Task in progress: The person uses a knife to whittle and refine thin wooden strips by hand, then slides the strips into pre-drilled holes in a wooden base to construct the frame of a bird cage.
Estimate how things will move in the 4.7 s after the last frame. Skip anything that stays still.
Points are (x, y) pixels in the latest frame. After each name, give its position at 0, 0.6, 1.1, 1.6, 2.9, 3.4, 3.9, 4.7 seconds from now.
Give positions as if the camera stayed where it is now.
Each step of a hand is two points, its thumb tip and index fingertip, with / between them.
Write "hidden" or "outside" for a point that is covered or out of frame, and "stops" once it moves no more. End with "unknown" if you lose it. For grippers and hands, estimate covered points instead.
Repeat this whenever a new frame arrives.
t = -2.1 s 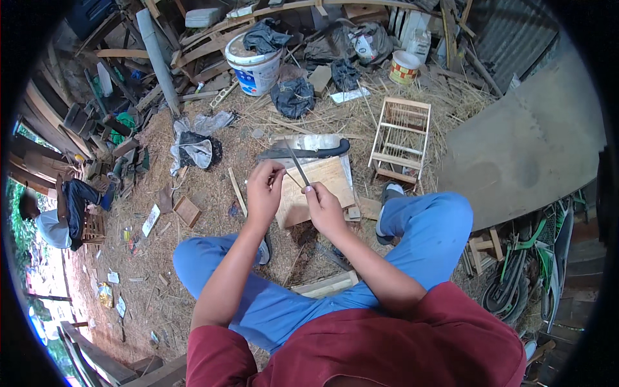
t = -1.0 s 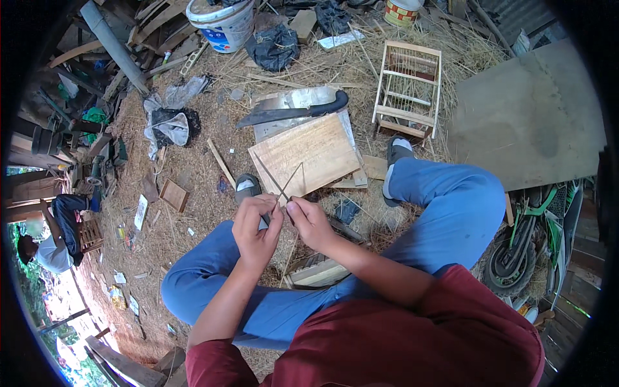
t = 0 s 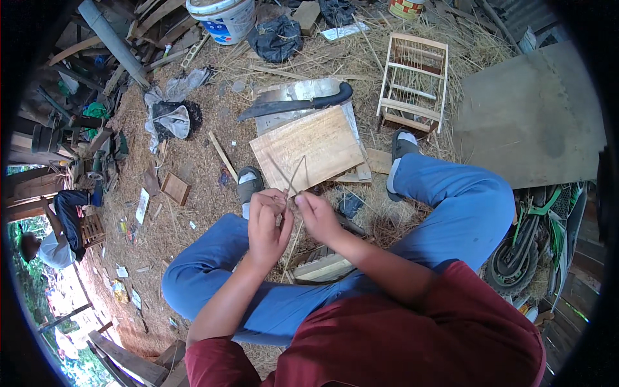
small knife with black handle: (287, 182) (301, 174) (312, 170) (297, 163) (313, 170) (295, 163) (286, 180) (302, 172)
thin wooden strip: (294, 176) (298, 177) (298, 176) (293, 175) (304, 161) (294, 162) (292, 159) (297, 154)
left hand: (289, 207)/(283, 208) (295, 206)/(288, 209) (296, 202)/(288, 205) (282, 196)/(278, 197) (288, 176)/(284, 180) (273, 168)/(268, 174) (273, 165)/(267, 170) (277, 162)/(269, 167)
right hand: (297, 198)/(299, 206) (304, 192)/(305, 200) (311, 184)/(312, 194) (303, 180)/(304, 189) (313, 183)/(315, 192) (299, 181)/(300, 192) (296, 183)/(298, 194) (303, 179)/(304, 191)

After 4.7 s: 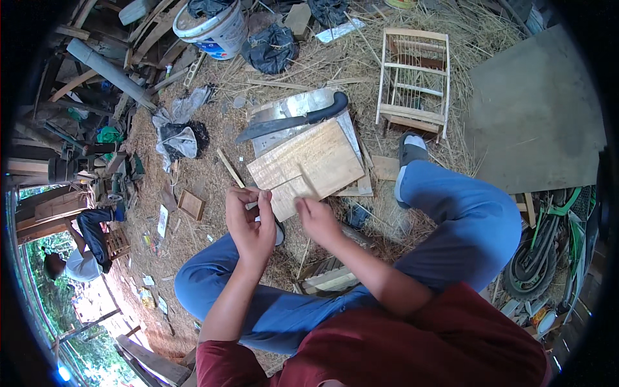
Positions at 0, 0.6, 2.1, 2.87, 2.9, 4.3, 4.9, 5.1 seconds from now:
small knife with black handle: (298, 193) (289, 186) (287, 179) (319, 71) (315, 57) (203, 116) (210, 118) (210, 119)
thin wooden strip: (282, 184) (277, 188) (273, 196) (223, 169) (215, 170) (194, 71) (204, 55) (209, 49)
left hand: (263, 194)/(256, 200) (258, 191)/(250, 198) (262, 197)/(252, 204) (167, 217)/(166, 226) (164, 220)/(163, 229) (197, 137)/(214, 144) (210, 131)/(229, 128) (211, 131)/(231, 128)
right hand: (298, 201)/(302, 211) (294, 196)/(296, 203) (302, 194)/(305, 201) (309, 99)/(305, 121) (304, 92)/(303, 113) (230, 123)/(252, 104) (237, 123)/(266, 107) (238, 127)/(269, 106)

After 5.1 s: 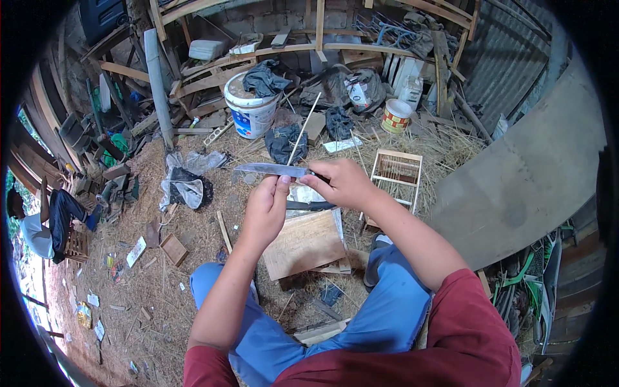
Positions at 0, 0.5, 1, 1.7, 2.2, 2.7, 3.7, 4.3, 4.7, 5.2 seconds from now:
small knife with black handle: (282, 171) (287, 172) (289, 172) (291, 168) (294, 171) (292, 169) (368, 106) (298, 180) (300, 184) (303, 184)
thin wooden strip: (303, 131) (315, 130) (317, 127) (314, 131) (314, 131) (315, 131) (307, 152) (309, 145) stops
left hand: (285, 178)/(290, 183) (293, 178)/(292, 189) (296, 178)/(293, 190) (296, 175)/(292, 187) (296, 179)/(295, 187) (297, 175)/(291, 189) (292, 193)/(296, 195) (293, 187)/(301, 197) (295, 189)/(302, 202) (298, 193)/(302, 204)
right hand: (303, 182)/(318, 179) (307, 184)/(323, 183) (309, 184)/(329, 181) (311, 180)/(331, 180) (312, 182)/(333, 180) (314, 180)/(335, 180) (372, 127)/(372, 139) (314, 185)/(333, 185) (319, 187)/(339, 185) (323, 180)/(342, 183)

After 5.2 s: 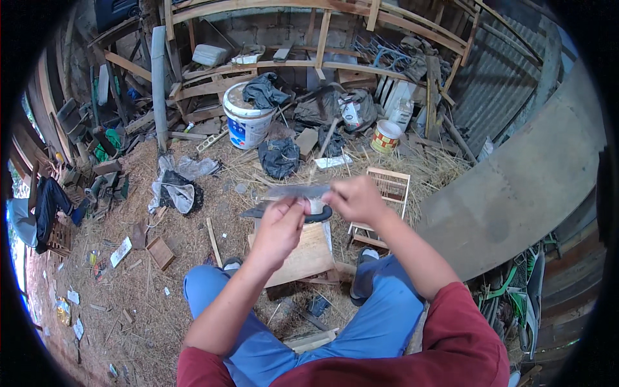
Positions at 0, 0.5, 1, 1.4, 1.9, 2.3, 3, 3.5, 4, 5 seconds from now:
small knife with black handle: (306, 192) (297, 193) (303, 181) (312, 156) (295, 176) (284, 185) (350, 125) (345, 126) (357, 123) (366, 153)
thin wooden strip: (321, 154) (317, 157) (315, 155) (313, 161) (305, 156) (306, 150) (308, 161) (307, 163) (318, 170) (319, 162)
left hand: (303, 198)/(307, 209) (301, 198)/(304, 207) (298, 194)/(305, 209) (300, 198)/(305, 212) (288, 198)/(291, 206) (288, 190)/(293, 198) (291, 196)/(294, 206) (290, 196)/(292, 203) (302, 190)/(305, 190) (310, 179)/(312, 182)
right hand: (325, 188)/(341, 193) (316, 199)/(333, 200) (321, 184)/(336, 188) (321, 180)/(336, 184) (308, 185)/(326, 188) (303, 186)/(323, 188) (348, 140)/(350, 161) (330, 143)/(326, 156) (335, 145)/(336, 149) (348, 164)/(345, 178)

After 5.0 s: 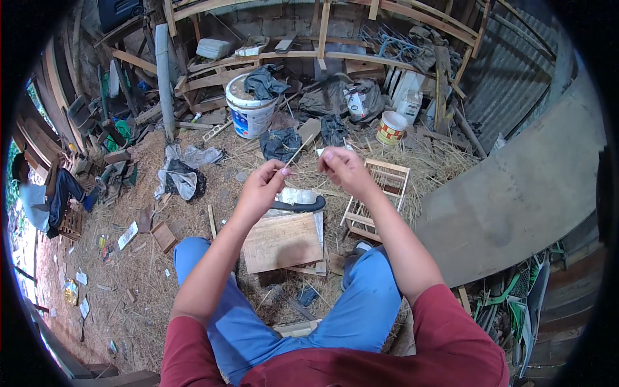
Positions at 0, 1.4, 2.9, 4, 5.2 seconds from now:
small knife with black handle: (342, 145) (308, 150) (261, 157) (289, 143) (253, 160)
thin wooden strip: (296, 154) (281, 163) (258, 152) (253, 150) (258, 151)
left hand: (286, 170)/(289, 174) (270, 189)/(274, 194) (251, 174)/(254, 183) (242, 171)/(246, 182) (249, 169)/(252, 179)
right hand: (322, 156)/(320, 170) (298, 168)/(318, 167) (270, 167)/(287, 169) (285, 142)/(295, 150) (269, 159)/(287, 165)

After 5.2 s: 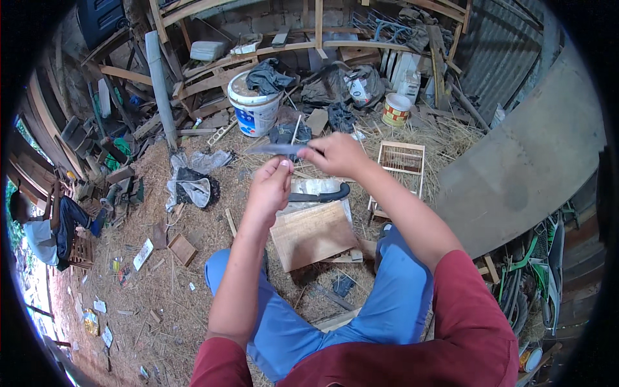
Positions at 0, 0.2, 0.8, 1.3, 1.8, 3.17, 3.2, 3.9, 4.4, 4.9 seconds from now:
small knife with black handle: (285, 149) (297, 140) (297, 141) (274, 162) (273, 139) (293, 152) (291, 164) (321, 113) (298, 155) (304, 138)
thin wooden strip: (294, 138) (295, 141) (283, 143) (280, 148) (266, 149) (299, 145) (299, 145) (303, 145) (297, 139) (301, 142)
left hand: (286, 158)/(291, 168) (289, 160)/(294, 171) (277, 167)/(285, 178) (270, 175)/(276, 192) (258, 175)/(269, 184) (291, 172)/(297, 179) (290, 173)/(297, 179) (294, 174)/(300, 178) (289, 167)/(298, 173) (294, 171)/(302, 180)
right hand: (304, 146)/(320, 151) (310, 135)/(323, 141) (313, 149)/(323, 156) (293, 162)/(311, 161) (287, 145)/(298, 150) (308, 160)/(327, 164) (307, 162)/(327, 165) (332, 123)/(344, 138) (314, 159)/(325, 166) (320, 148)/(335, 152)

